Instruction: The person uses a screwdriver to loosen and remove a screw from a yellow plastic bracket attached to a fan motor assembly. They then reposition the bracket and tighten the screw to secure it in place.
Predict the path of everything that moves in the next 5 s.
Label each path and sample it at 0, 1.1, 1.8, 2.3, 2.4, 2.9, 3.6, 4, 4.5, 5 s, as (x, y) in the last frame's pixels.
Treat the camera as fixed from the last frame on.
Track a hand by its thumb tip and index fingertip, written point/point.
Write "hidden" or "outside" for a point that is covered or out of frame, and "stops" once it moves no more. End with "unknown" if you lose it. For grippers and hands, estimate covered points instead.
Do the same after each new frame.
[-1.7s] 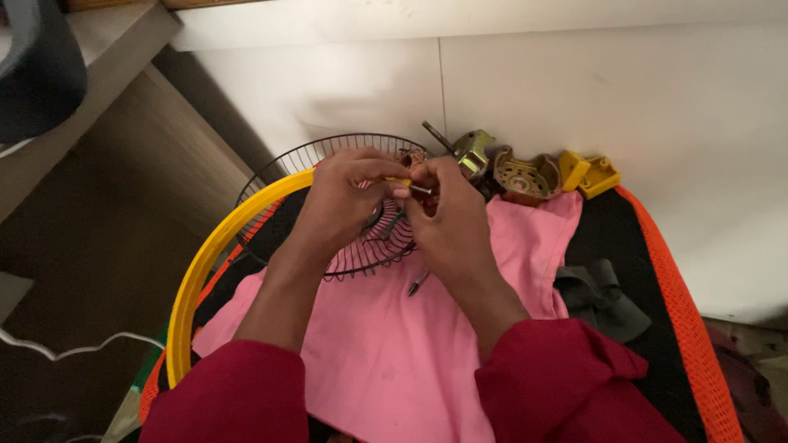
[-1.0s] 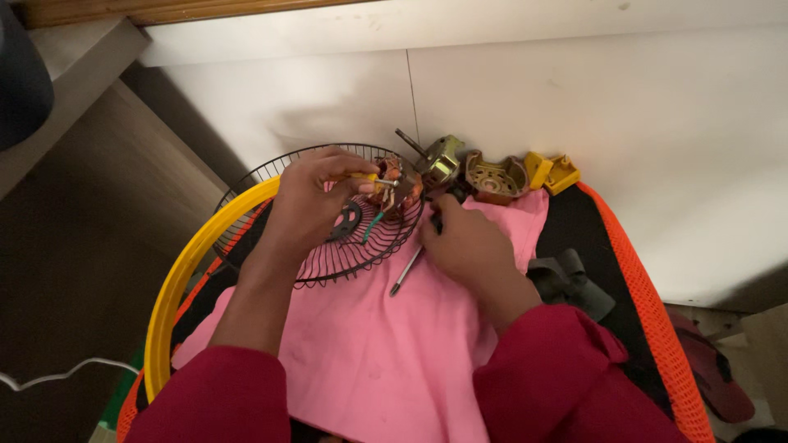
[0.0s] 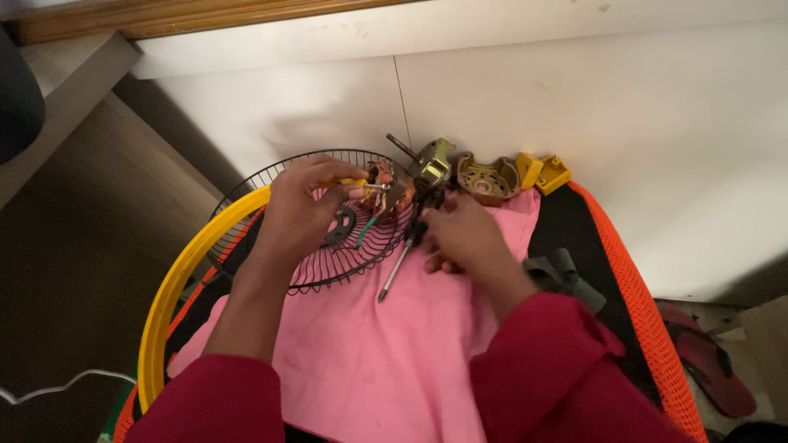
black and red screwdriver: (412, 237) (394, 263) (404, 272) (410, 269) (418, 256) (458, 176) (456, 173) (455, 171) (451, 178) (452, 185)
small silver screw: (378, 187) (376, 186) (374, 184) (368, 182) (366, 183) (361, 182) stops
left hand: (357, 190)/(363, 175) (356, 191)/(360, 176) (355, 193)/(359, 175) (353, 189)/(356, 174) (351, 189)/(355, 173) (335, 189)/(345, 173) (343, 189)/(346, 175) (343, 188)/(346, 172) (336, 185)/(344, 174) (334, 188)/(343, 174)
right hand: (424, 212)/(438, 221) (412, 224)/(435, 206) (423, 226)/(456, 207) (416, 218)/(428, 199) (428, 212)/(439, 191) (504, 164)/(538, 157) (504, 163)/(535, 160) (499, 163)/(538, 153) (485, 174)/(535, 162) (478, 182)/(535, 175)

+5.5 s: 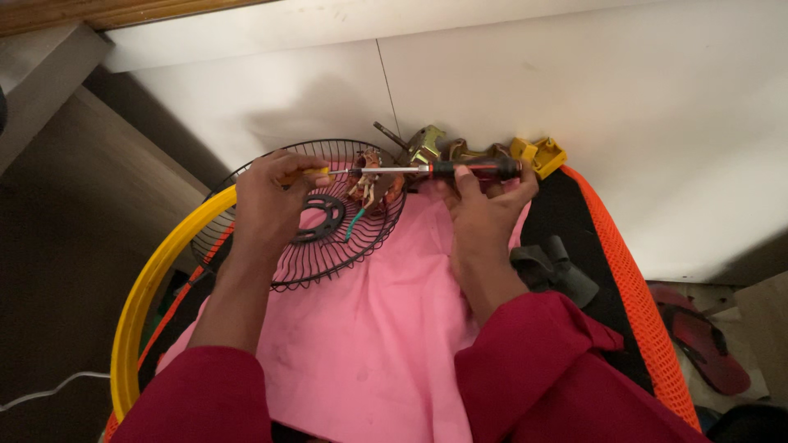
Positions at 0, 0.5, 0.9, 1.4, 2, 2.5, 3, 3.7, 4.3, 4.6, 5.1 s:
right hand: (461, 170)/(514, 157) (462, 169)/(514, 158) (461, 166)/(516, 152) (456, 168)/(521, 152) (456, 171)/(515, 156) (455, 170)/(511, 156) (455, 169)/(515, 151) (456, 166)/(516, 150) (458, 169)/(520, 150) (464, 170)/(521, 157) (459, 165)/(527, 144)

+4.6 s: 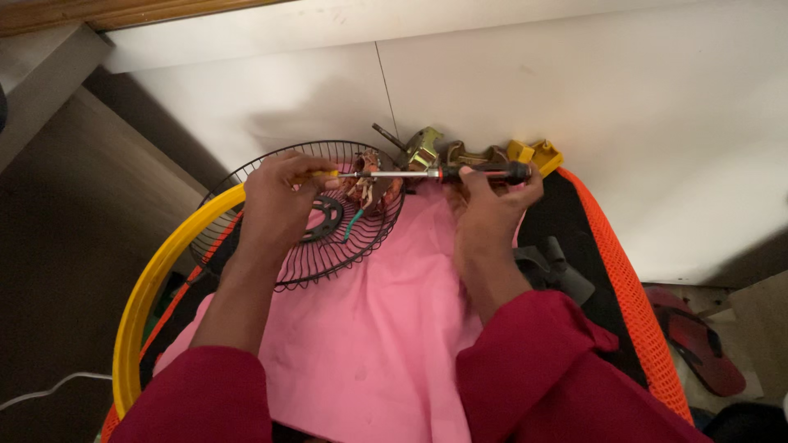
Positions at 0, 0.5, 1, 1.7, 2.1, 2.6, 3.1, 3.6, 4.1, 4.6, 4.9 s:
black and red screwdriver: (441, 174) (440, 165) (440, 170) (438, 167) (439, 169) (442, 168) (444, 153) (453, 159) stops
left hand: (327, 181)/(330, 166) (320, 184)/(327, 166) (325, 181)/(330, 165) (325, 183)/(328, 163) (328, 184)/(328, 164) (322, 185)/(328, 164) (332, 182)/(338, 162) (345, 182)/(343, 165) stops
right hand: (465, 172)/(521, 159) (460, 166)/(527, 146) (459, 169)/(521, 154) (456, 169)/(520, 150) (455, 167)/(520, 152) (459, 166)/(522, 153) (465, 144)/(533, 118) (473, 150)/(539, 133) (478, 162)/(526, 143) stops

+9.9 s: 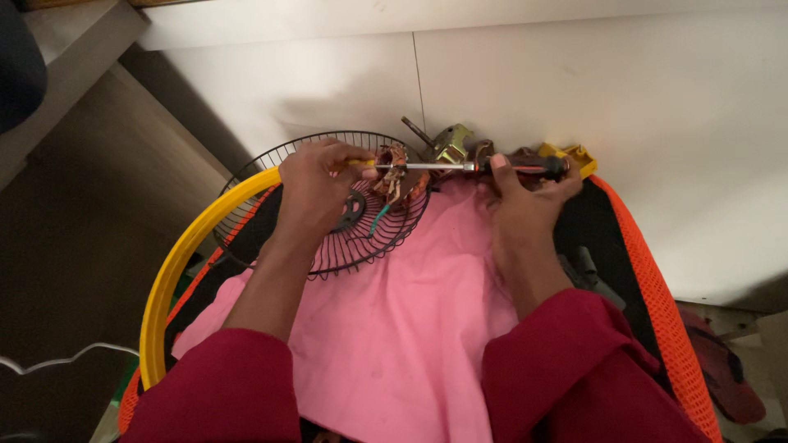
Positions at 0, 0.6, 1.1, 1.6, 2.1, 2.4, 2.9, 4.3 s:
small silver screw: (382, 166) (381, 167) (377, 167) (373, 166) (374, 167) (373, 166) (373, 167) (365, 165)
left hand: (371, 172)/(369, 154) (364, 174)/(367, 154) (350, 173)/(364, 157) (355, 181)/(362, 155) (356, 175)/(361, 158) (354, 177)/(360, 159) (350, 174)/(363, 157) (339, 169)/(351, 156)
right hand: (495, 165)/(558, 152) (494, 159)/(570, 141) (508, 156)/(569, 152) (501, 159)/(559, 154) (495, 163)/(555, 154) (493, 162)/(556, 155) (490, 159)/(554, 150) (483, 161)/(560, 138)

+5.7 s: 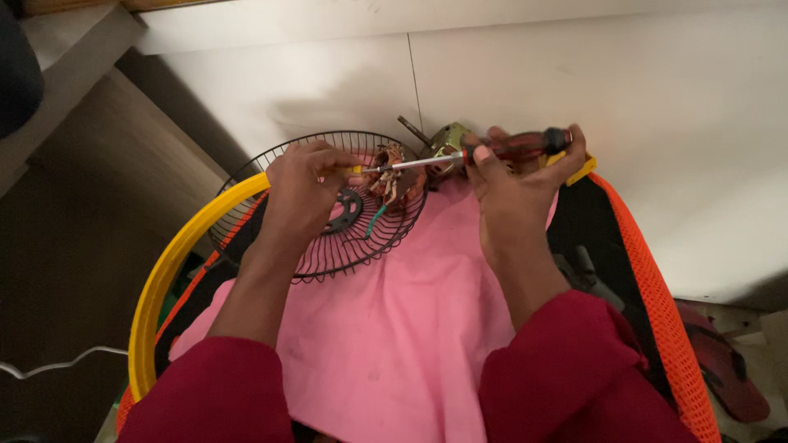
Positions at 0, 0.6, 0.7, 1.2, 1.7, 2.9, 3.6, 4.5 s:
right hand: (481, 158)/(562, 130) (479, 163)/(561, 137) (480, 160)/(560, 138) (497, 157)/(555, 151) (501, 157)/(565, 143) (487, 165)/(558, 144) (484, 164)/(556, 143) (485, 163)/(557, 150)

